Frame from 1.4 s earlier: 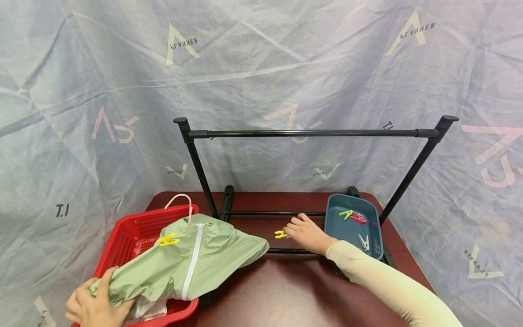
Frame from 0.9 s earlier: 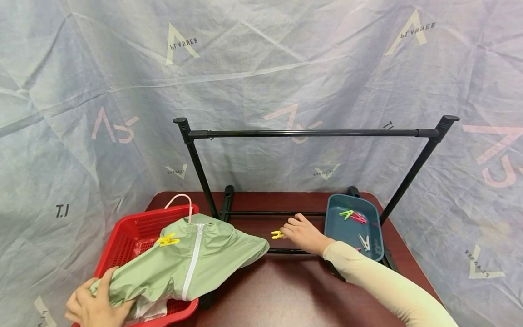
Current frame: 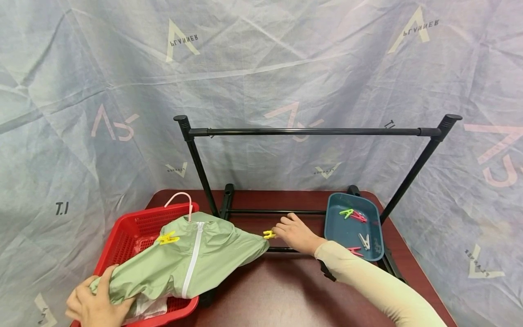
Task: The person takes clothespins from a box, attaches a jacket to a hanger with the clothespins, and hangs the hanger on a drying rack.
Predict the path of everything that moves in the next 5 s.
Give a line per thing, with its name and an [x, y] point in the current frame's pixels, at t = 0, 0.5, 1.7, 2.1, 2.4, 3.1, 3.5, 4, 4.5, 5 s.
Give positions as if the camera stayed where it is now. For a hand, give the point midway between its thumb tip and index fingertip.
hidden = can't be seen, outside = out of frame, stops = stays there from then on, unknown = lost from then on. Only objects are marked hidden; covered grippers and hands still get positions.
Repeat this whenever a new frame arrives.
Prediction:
yellow clothespin: [270, 234] [266, 234] [257, 236] [253, 235] [251, 236] stops
right hand: [275, 237] [271, 236] [261, 237] [257, 237] [255, 237] [251, 237] stops

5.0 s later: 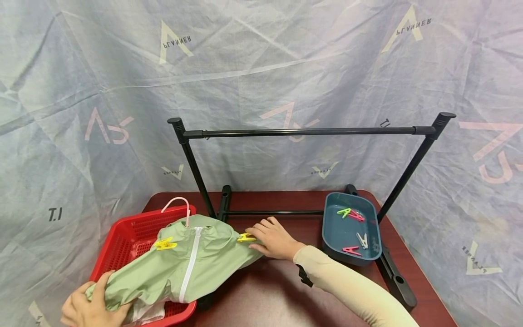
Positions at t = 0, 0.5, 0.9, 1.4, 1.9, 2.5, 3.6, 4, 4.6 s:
yellow clothespin: [165, 244] [166, 244] [165, 245] [165, 243] [165, 244] [165, 244] [159, 240] [158, 238] [157, 235]
right hand: [248, 240] [255, 240] [258, 243] [256, 250] [255, 251] [254, 251] stops

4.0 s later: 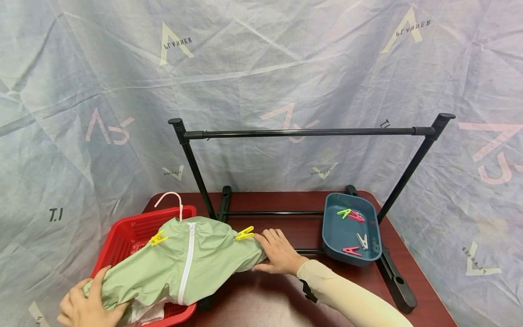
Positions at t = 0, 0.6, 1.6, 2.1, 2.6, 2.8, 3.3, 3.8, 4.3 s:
pink hanger: [181, 218] [180, 218] [180, 220] [185, 221] [185, 221] [185, 220] [188, 219] [192, 217] [199, 212]
yellow clothespin: [244, 233] [244, 232] [243, 230] [246, 231] [247, 232] [247, 233] [250, 235] [254, 236] [259, 237]
yellow clothespin: [158, 238] [157, 235] [159, 238] [164, 238] [163, 238] [162, 236] [165, 234] [168, 231] [176, 223]
left hand: [116, 285] [116, 284] [119, 287] [125, 287] [124, 286] [120, 284] [117, 283] [111, 281] [103, 280]

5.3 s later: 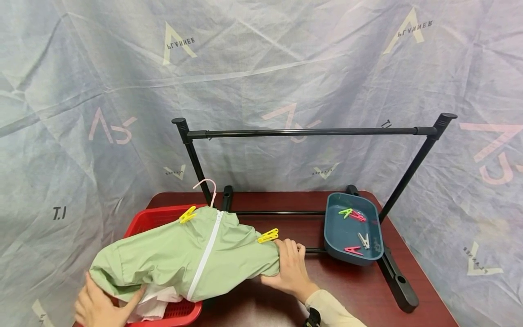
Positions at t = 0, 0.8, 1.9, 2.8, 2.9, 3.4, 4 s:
light green zip jacket: [196, 255] [202, 252] [210, 246] [215, 242] stops
pink hanger: [212, 205] [221, 201] [233, 195] [243, 192] [243, 192] [245, 193] [247, 194]
yellow clothespin: [268, 236] [276, 234] [284, 233] [289, 232] stops
yellow clothespin: [188, 214] [198, 208] [212, 199] [222, 194] stops
left hand: [115, 280] [123, 281] [127, 282] [137, 281] [138, 282] [148, 278] [154, 276]
right hand: [268, 260] [274, 258] [281, 255] stops

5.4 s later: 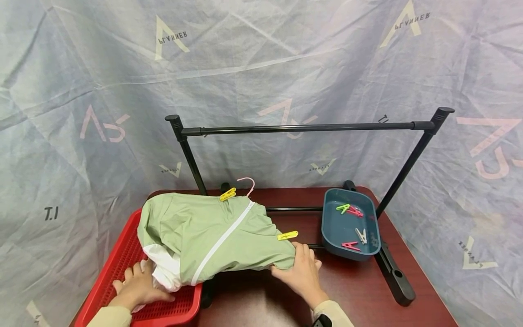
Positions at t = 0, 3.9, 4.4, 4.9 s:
pink hanger: [247, 196] [252, 200] [254, 200] [257, 200]
yellow clothespin: [288, 235] [291, 242] [292, 243] [296, 243]
yellow clothespin: [228, 194] [234, 197] [236, 196] [239, 196]
left hand: [161, 281] [160, 255] [156, 249] [154, 249]

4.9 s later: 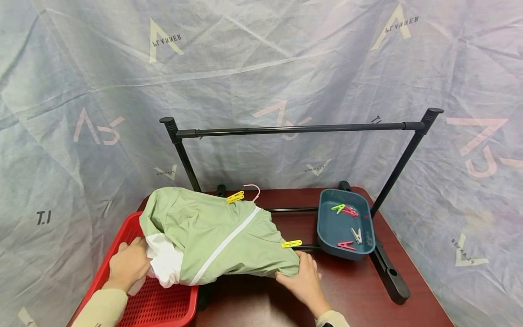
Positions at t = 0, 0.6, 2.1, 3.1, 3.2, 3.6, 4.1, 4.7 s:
light green zip jacket: [217, 238] [220, 237] [234, 236] [249, 236] [250, 236] [255, 235] [263, 235] [271, 235]
pink hanger: [253, 201] [256, 200] [270, 196] [283, 192] [284, 190] [287, 188] [291, 188] [295, 187]
yellow clothespin: [292, 243] [295, 244] [311, 242] [325, 240] [326, 239] [329, 238] [334, 239] [339, 240]
yellow clothespin: [235, 197] [239, 196] [251, 193] [263, 190] [264, 189] [267, 187] [270, 185] [274, 185]
left hand: [149, 252] [146, 248] [158, 240] [174, 233] [176, 232] [184, 229] [192, 227] [205, 227]
right hand: [286, 265] [289, 266] [304, 264] [320, 262] [321, 262] [323, 261] [327, 261] [330, 261]

